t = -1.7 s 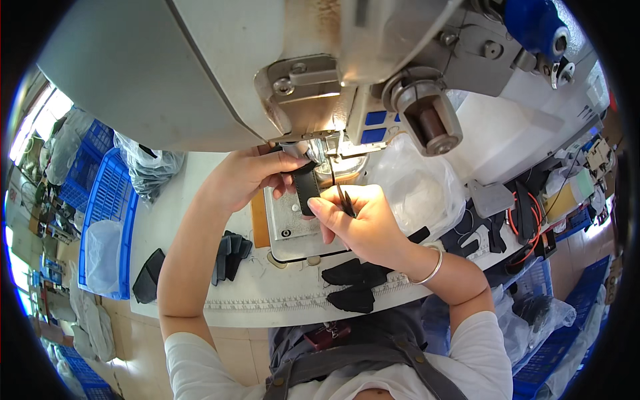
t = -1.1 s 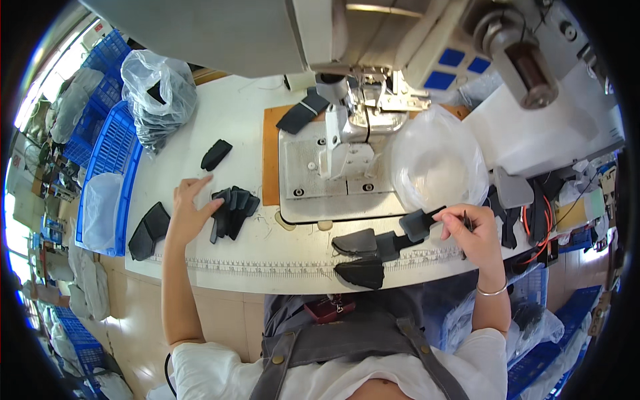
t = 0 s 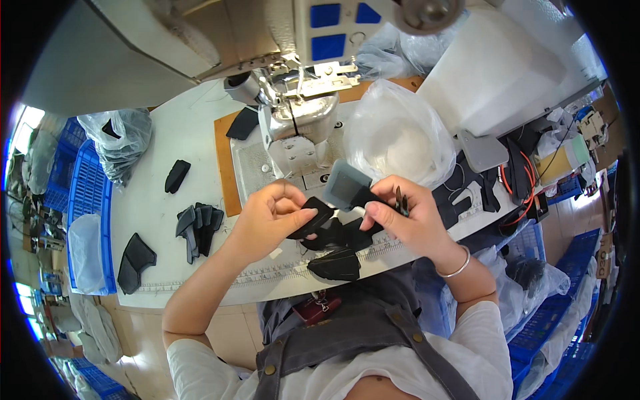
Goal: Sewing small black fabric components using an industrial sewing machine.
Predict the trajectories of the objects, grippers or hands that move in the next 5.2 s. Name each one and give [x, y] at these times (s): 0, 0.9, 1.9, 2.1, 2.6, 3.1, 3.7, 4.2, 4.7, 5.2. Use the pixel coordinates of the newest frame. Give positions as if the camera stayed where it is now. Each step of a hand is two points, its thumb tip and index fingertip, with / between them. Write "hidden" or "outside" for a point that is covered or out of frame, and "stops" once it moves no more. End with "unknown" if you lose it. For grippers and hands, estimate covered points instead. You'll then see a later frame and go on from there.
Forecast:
black thread snips: [401, 202] [387, 196] [372, 223] [371, 225] [379, 214] [363, 194] [351, 175] [353, 169] [340, 130] [341, 128]
small black fabric panel: [312, 217] [279, 216] [302, 208] [303, 208] [305, 211] [288, 188] [262, 171] [266, 169] [255, 135] [257, 129]
black fabric strip with gray tab: [354, 189] [323, 192] [325, 215] [326, 217] [339, 243] [319, 226] [289, 216] [295, 214] [270, 171] [270, 162]
left hand: [312, 214]/[304, 208] [299, 219]/[265, 224] [303, 208]/[293, 208] [307, 210]/[296, 209] [304, 213]/[301, 206] [289, 182]/[287, 189] [265, 158]/[263, 166] [269, 164]/[264, 168] [261, 112]/[272, 112] [260, 117]/[268, 108]
right hand: [371, 209]/[370, 202] [348, 202]/[347, 192] [329, 229]/[327, 212] [330, 229]/[328, 214] [336, 220]/[341, 223] [320, 196]/[326, 203] [300, 190]/[295, 182] [305, 179]/[307, 190] [294, 137]/[303, 167] [293, 134]/[306, 167]

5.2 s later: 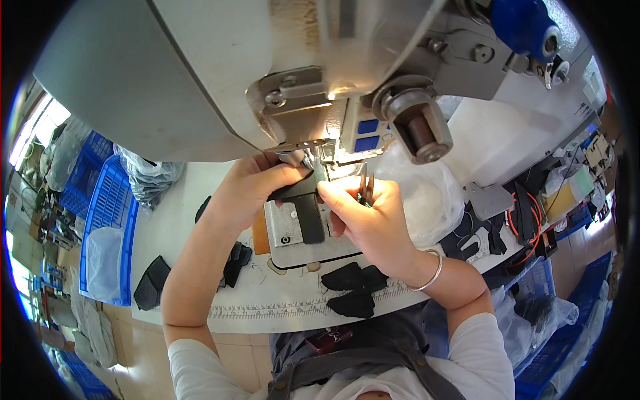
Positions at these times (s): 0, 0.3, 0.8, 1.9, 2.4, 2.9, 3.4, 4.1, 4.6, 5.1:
black thread snips: [365, 188] [364, 192] [345, 203] [348, 200] [346, 200] [344, 202] [345, 204] [424, 259] [414, 271] [414, 269]
small black fabric panel: [298, 186] [297, 189] [298, 183] [300, 175] [296, 173] [295, 173] [295, 174] [214, 256] stops
black fabric strip with gray tab: [309, 215] [308, 219] [304, 215] [306, 206] [303, 197] [302, 196] [304, 199] [213, 276] stops
small black fabric panel: [342, 277] [342, 277] [342, 277] [342, 277] [342, 277] [342, 277] [342, 277] [342, 277] [344, 274] [342, 263]
black fabric strip with gray tab: [375, 277] [375, 277] [375, 277] [375, 277] [375, 277] [375, 277] [375, 277] [378, 272] [383, 264] [373, 252]
left hand: [298, 172]/[304, 165] [295, 172]/[301, 163] [296, 172]/[300, 175] [299, 171]/[303, 173] [292, 159]/[297, 163] [292, 153]/[295, 158] [291, 161]/[294, 168] [199, 246]/[186, 252] [343, 285]/[342, 265] [344, 261]/[342, 256]
right hand: [326, 191]/[335, 219] [324, 192]/[334, 220] [313, 207]/[321, 230] [311, 204]/[315, 222] [311, 201]/[324, 227] [311, 201]/[322, 227] [317, 206]/[323, 227] [406, 260]/[405, 252] [400, 276]/[404, 263] [388, 273]/[394, 266]

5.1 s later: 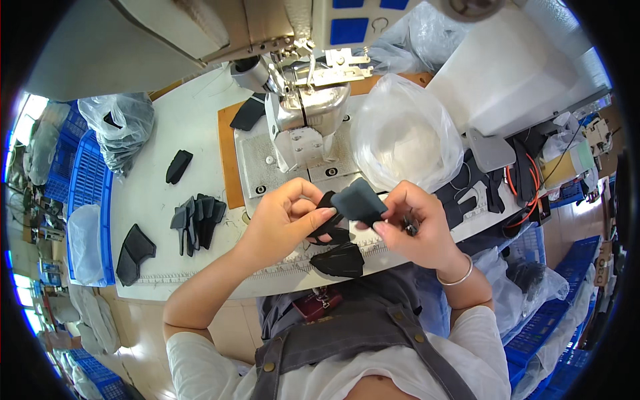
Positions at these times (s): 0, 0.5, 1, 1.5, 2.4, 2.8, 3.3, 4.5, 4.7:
black thread snips: [410, 224] [398, 210] [397, 208] [386, 218] [386, 219] [401, 204] [360, 129] [353, 127] [353, 125]
small black fabric panel: [324, 215] [266, 204] [329, 181] [327, 198] [335, 197] [330, 194] [251, 138] [251, 114] [250, 112]
black fabric strip with gray tab: [361, 202] [336, 218] [343, 191] [340, 211] [343, 214] [365, 225] [294, 181] [278, 160] [275, 156]
left hand: [327, 212]/[325, 207] [289, 202]/[266, 201] [321, 201]/[310, 187] [322, 207]/[313, 204] [324, 206]/[314, 204] [326, 199]/[324, 191] [273, 125]/[277, 131] [266, 105]/[271, 98] [266, 104]/[271, 98]
right hand: [380, 227]/[386, 219] [357, 235]/[365, 212] [352, 211]/[357, 183] [338, 225]/[344, 210] [342, 220]/[346, 209] [357, 205]/[366, 208] [307, 142]/[309, 161] [298, 130]/[309, 161] [295, 130]/[308, 160]

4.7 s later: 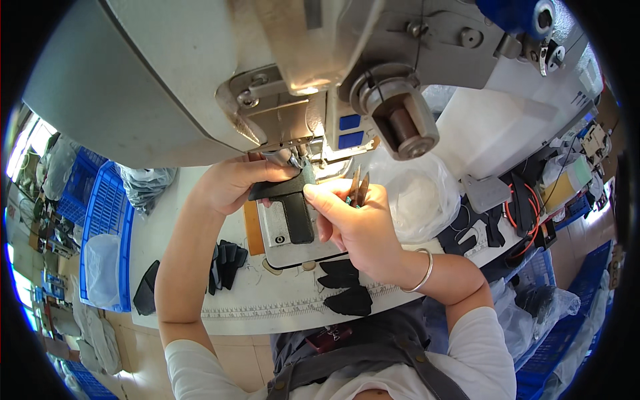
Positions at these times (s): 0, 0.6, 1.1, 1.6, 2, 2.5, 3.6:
black thread snips: [358, 189] [341, 206] [341, 208] [338, 196] [336, 196] [334, 196] [421, 245]
small black fabric panel: [280, 186] [287, 179] [289, 178] [286, 170] [287, 171] [285, 171] [197, 254]
black fabric strip with gray tab: [297, 216] [301, 216] [301, 216] [295, 201] [292, 195] [289, 192] [207, 275]
left hand: [287, 169]/[291, 164] [295, 181]/[293, 187] [296, 182]/[295, 184] [290, 168]/[288, 165] [283, 163]/[287, 158] [276, 159]/[284, 159] [201, 253]/[202, 239]
right hand: [312, 194]/[323, 218] [301, 214]/[309, 233] [301, 215]/[313, 237] [297, 201]/[310, 227] [296, 199]/[316, 229] [295, 200]/[313, 228] [396, 253]/[388, 255]

